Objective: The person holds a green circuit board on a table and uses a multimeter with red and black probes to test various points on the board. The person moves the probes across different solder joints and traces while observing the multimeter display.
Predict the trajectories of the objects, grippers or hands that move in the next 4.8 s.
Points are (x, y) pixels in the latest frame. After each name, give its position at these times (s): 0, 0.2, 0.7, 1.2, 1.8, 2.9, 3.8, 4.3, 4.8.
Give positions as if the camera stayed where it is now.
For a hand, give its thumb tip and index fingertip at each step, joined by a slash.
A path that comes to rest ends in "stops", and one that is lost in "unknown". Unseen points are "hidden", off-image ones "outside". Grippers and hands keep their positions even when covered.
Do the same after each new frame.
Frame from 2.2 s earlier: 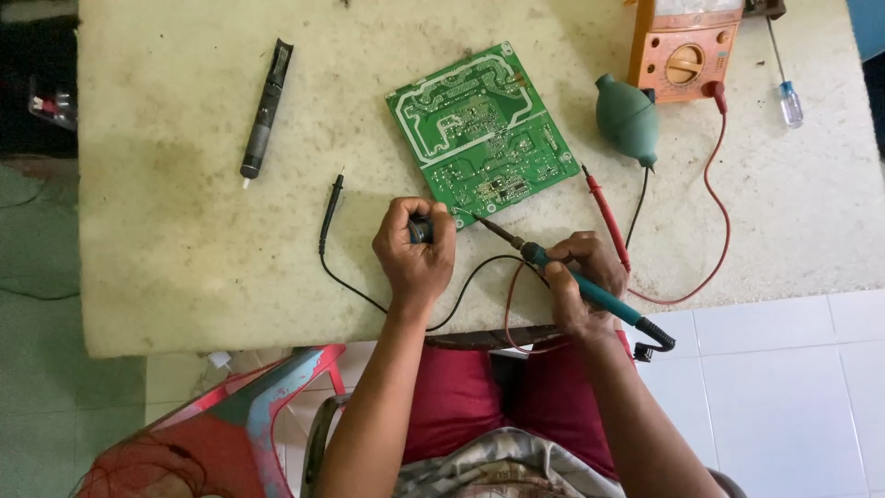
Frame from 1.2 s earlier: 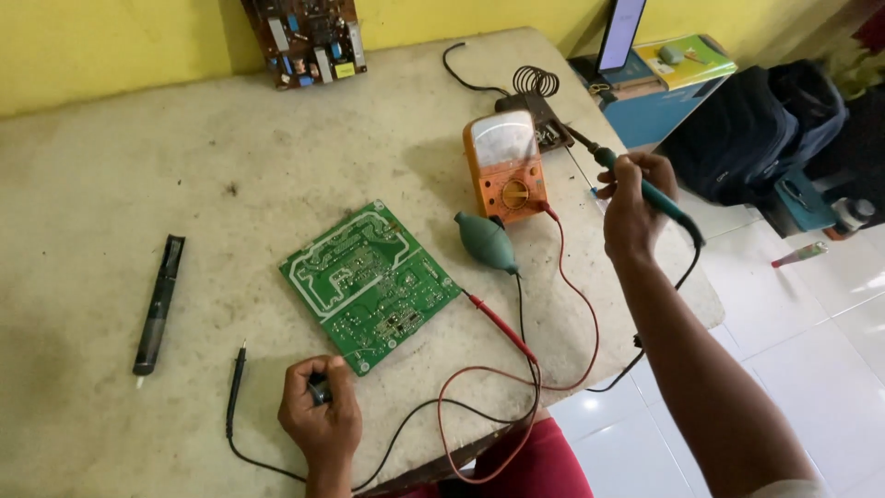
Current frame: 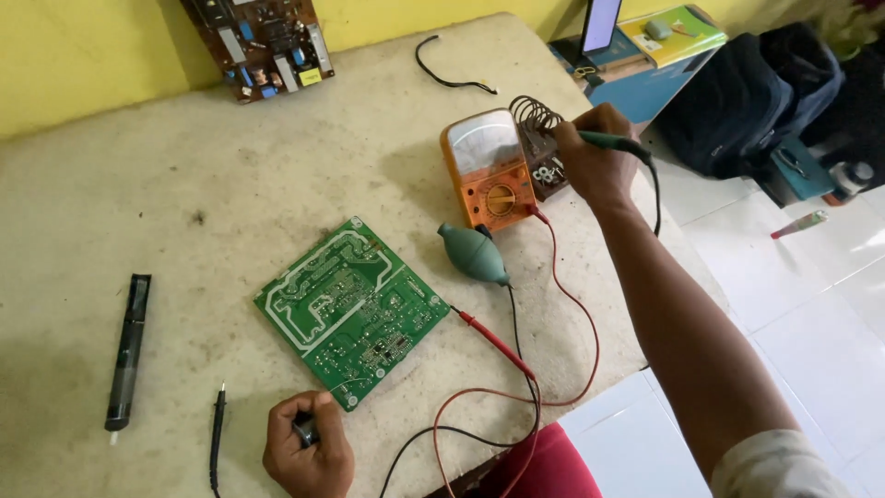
green circuit board: (353, 313) (353, 313) (353, 313) (353, 313) (356, 312) (353, 291) stops
teal soldering iron: (592, 138) (596, 147) (585, 167) stops
blue solder wire spool: (306, 430) (309, 433) (309, 452) (295, 469) outside (202, 475) (211, 472) stops
left hand: (321, 397)/(320, 407) (324, 395)/(322, 404) (321, 398)/(323, 408) (324, 397)/(326, 409) (318, 384)/(303, 403) (290, 373)/(262, 395) stops
right hand: (567, 131)/(574, 137) (563, 128)/(572, 129) (550, 202)/(556, 191) (498, 222)/(524, 180) (439, 356)/(434, 337) (418, 352)/(429, 325) (420, 354)/(432, 332) stops

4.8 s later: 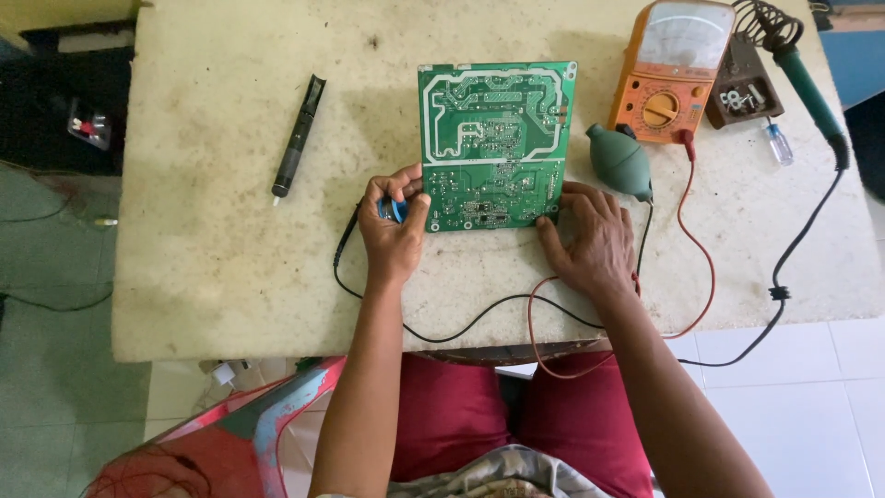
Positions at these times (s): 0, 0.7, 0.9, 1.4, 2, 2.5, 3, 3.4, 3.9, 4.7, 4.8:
green circuit board: (495, 147) (491, 167) (490, 167) (490, 165) (499, 149) (541, 125) (504, 170) stops
blue solder wire spool: (391, 210) (409, 212) (392, 211) (390, 196) (387, 209) (371, 198) stops
left hand: (423, 195)/(399, 205) (438, 202)/(420, 206) (425, 189)/(406, 199) (405, 185)/(365, 153) (407, 229)/(409, 215) (477, 188)/(443, 151) (439, 179)/(414, 139) (444, 175)/(428, 148) (435, 181)/(424, 151) stops
right hand: (540, 223)/(557, 210) (548, 218)/(559, 209) (548, 217)/(559, 210) (549, 213)/(559, 208) (563, 176)/(566, 170) (493, 263)/(529, 249) (581, 197)/(582, 167) (576, 200)/(582, 175) stops

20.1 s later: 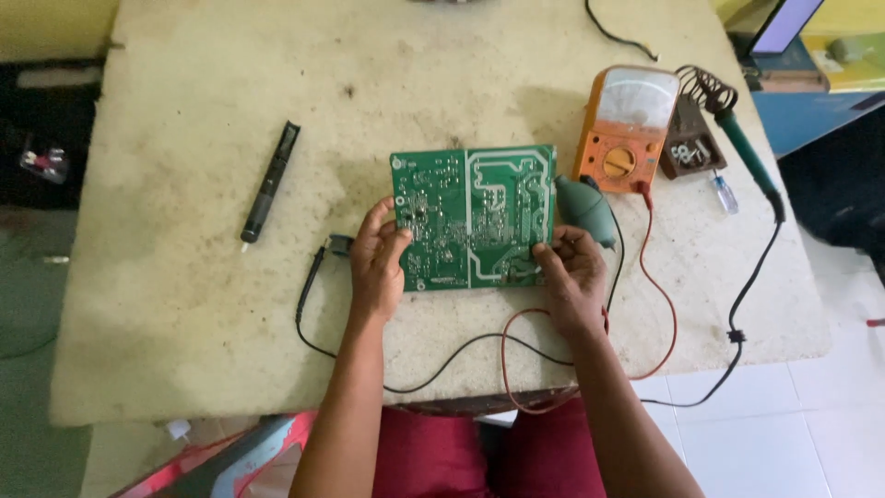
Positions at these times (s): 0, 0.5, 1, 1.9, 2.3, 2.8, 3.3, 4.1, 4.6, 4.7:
green circuit board: (474, 217) (475, 219) (477, 219) (478, 248) stops
black multimeter probe: (310, 281) (310, 281) (310, 281) (289, 299) (415, 245) (384, 220) (407, 207) (411, 217) stops
red multimeter probe: hidden hidden hidden (621, 242) (546, 232) (509, 244) (508, 243) (503, 246) stops
left hand: (405, 231)/(399, 202) (407, 231)/(399, 201) (407, 235)/(401, 203) (291, 301)/(290, 265) (437, 215)/(421, 196) (390, 202)/(404, 206) (439, 190)/(436, 194) (439, 207)/(439, 194) (427, 211)/(435, 201) (429, 210)/(435, 202)
right hand: (540, 247)/(552, 234) (540, 247)/(550, 232) (537, 250)/(548, 234) (626, 290)/(595, 273) (519, 213)/(510, 193) (484, 232)/(486, 224) (486, 232)/(487, 226) (484, 235)/(481, 227) stops

